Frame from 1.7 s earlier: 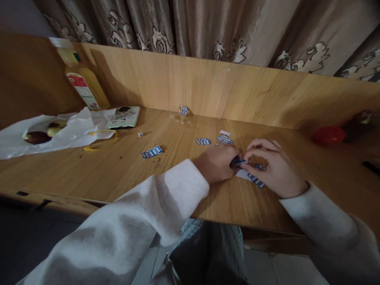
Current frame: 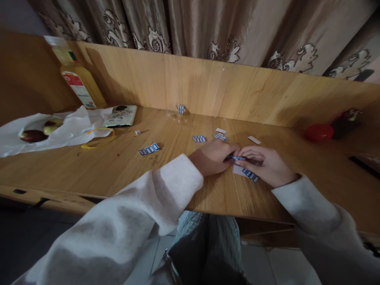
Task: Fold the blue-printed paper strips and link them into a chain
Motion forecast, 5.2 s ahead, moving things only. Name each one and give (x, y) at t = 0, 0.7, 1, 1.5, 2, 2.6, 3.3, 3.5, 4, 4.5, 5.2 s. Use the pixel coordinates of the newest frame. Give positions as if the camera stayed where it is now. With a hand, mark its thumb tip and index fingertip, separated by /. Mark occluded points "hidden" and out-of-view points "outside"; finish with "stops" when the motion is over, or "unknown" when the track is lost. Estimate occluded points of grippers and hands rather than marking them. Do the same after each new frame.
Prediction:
bunch of blue-printed paper strips: (239, 158) (236, 159) (236, 160) (235, 161) (236, 162) (238, 163) (240, 162) (239, 165) (243, 166) (243, 167) (240, 167)
left hand: (233, 160)/(236, 159) (228, 164)/(228, 160) (224, 159)/(226, 159) (226, 165)/(226, 163) (227, 164)/(223, 161) (230, 168)/(235, 164) (234, 168)/(234, 163) (232, 166)/(232, 163) (231, 166)/(233, 165) (231, 166)/(233, 165) (232, 167)/(237, 167)
right hand: (236, 163)/(238, 159) (236, 162)/(238, 159) (236, 163)/(238, 159) (237, 163)/(237, 160) (237, 165)/(233, 161) (235, 166)/(233, 160) (235, 167)/(233, 163) (244, 176)/(237, 164) (245, 173)/(243, 166) (252, 181)/(251, 162) (252, 171)/(253, 171)

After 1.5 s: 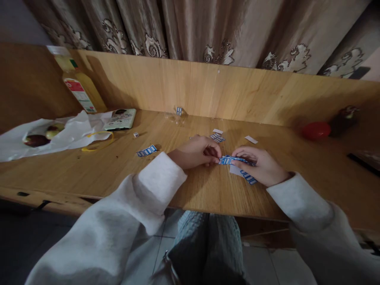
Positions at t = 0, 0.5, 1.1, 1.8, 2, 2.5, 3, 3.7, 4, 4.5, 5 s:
bunch of blue-printed paper strips: (230, 161) (232, 161) (233, 162) (235, 161) (235, 164) (239, 165) (239, 166) (236, 166) (235, 165) stops
left hand: (222, 164)/(221, 162) (222, 163)/(219, 161) (225, 167)/(231, 163) (229, 167)/(229, 162) (227, 165)/(228, 162) (226, 165)/(229, 164) (226, 166)/(228, 164) (228, 167)/(232, 166) (230, 167)/(235, 166) (230, 166)/(233, 166) (231, 169)/(236, 168)
right hand: (233, 163)/(233, 160) (233, 164)/(229, 160) (231, 165)/(229, 160) (231, 167)/(229, 162) (239, 175)/(232, 163) (240, 172)/(238, 165) (247, 180)/(246, 162) (247, 170)/(249, 169) (244, 169)/(246, 170) (246, 174)/(245, 169) (247, 169)/(243, 166)

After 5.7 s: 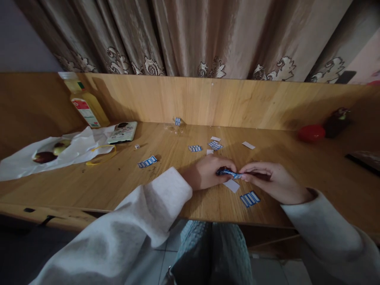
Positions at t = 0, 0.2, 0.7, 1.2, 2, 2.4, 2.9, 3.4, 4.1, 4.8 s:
bunch of blue-printed paper strips: (230, 173) (231, 173) (233, 173) (235, 176) (240, 178) (240, 181) (243, 182) (239, 178) (240, 180) (241, 181)
left hand: (229, 178)/(237, 177) (230, 176)/(237, 175) (235, 182)/(228, 173) (225, 182)/(236, 177) (228, 184)/(231, 180) (226, 184)/(229, 180) (230, 189)/(233, 184) (231, 180)/(233, 179) stops
right hand: (242, 177)/(239, 176) (241, 179)/(236, 172) (234, 178)/(230, 172) (238, 178)/(235, 173) (239, 180)/(236, 175) (238, 184)/(235, 180) (238, 184)/(235, 180) (237, 185)/(235, 176) (249, 188)/(249, 179) (255, 193)/(254, 179)

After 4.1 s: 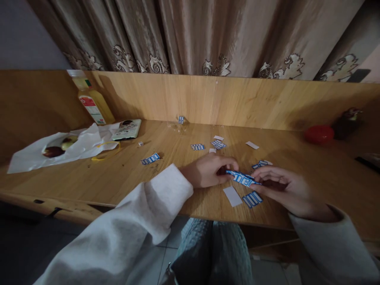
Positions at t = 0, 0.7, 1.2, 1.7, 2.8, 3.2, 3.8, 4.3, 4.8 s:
bunch of blue-printed paper strips: (242, 179) (244, 181) (242, 181) (241, 181) (240, 177) (240, 177) (240, 175) (235, 167) (235, 171)
left hand: (231, 178)/(237, 177) (230, 179)/(238, 178) (231, 181)/(239, 180) (233, 181)/(240, 181) (231, 178)/(238, 177) (233, 180)/(242, 180) (234, 178)/(242, 179) (231, 168)/(236, 168) (230, 171)/(234, 171)
right hand: (251, 188)/(252, 179) (257, 193)/(256, 179) (253, 189)/(255, 184) (256, 189)/(253, 179) (251, 183)/(246, 177) (249, 183)/(246, 177) (244, 181)/(243, 174) (259, 185)/(254, 177) (256, 203)/(253, 201)

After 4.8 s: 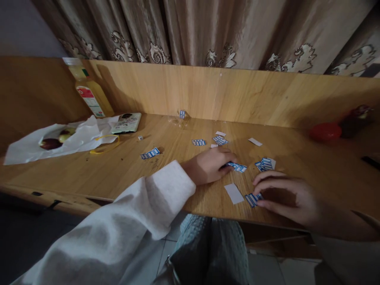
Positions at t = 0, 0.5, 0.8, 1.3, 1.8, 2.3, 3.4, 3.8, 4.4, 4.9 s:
wide blue-printed paper strip: (254, 199) (252, 192) (252, 191) hidden hidden hidden hidden hidden hidden hidden
blue-printed paper strip: hidden hidden hidden hidden hidden hidden (263, 159) (274, 155) (240, 168) (233, 169)
right hand: (258, 201)/(255, 199) (255, 196)/(246, 186) (256, 191)/(258, 193) (240, 165)/(236, 164) (242, 166)/(236, 160) (239, 165)/(236, 163) (266, 161)/(262, 155) (269, 157)/(268, 159) (245, 168)/(247, 169) (238, 166)/(239, 164)

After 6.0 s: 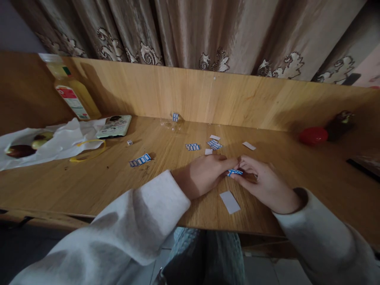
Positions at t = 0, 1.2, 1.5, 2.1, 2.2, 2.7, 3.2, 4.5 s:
blue-printed paper strip: hidden hidden hidden (264, 169) (262, 168) (271, 161) (230, 177) hidden
right hand: (234, 175)/(236, 173) (234, 175)/(236, 176) (234, 176)/(233, 171) (264, 167)/(263, 161) (265, 171)/(262, 166) (275, 163)/(278, 161) (235, 178)/(237, 179) (237, 177)/(238, 177)

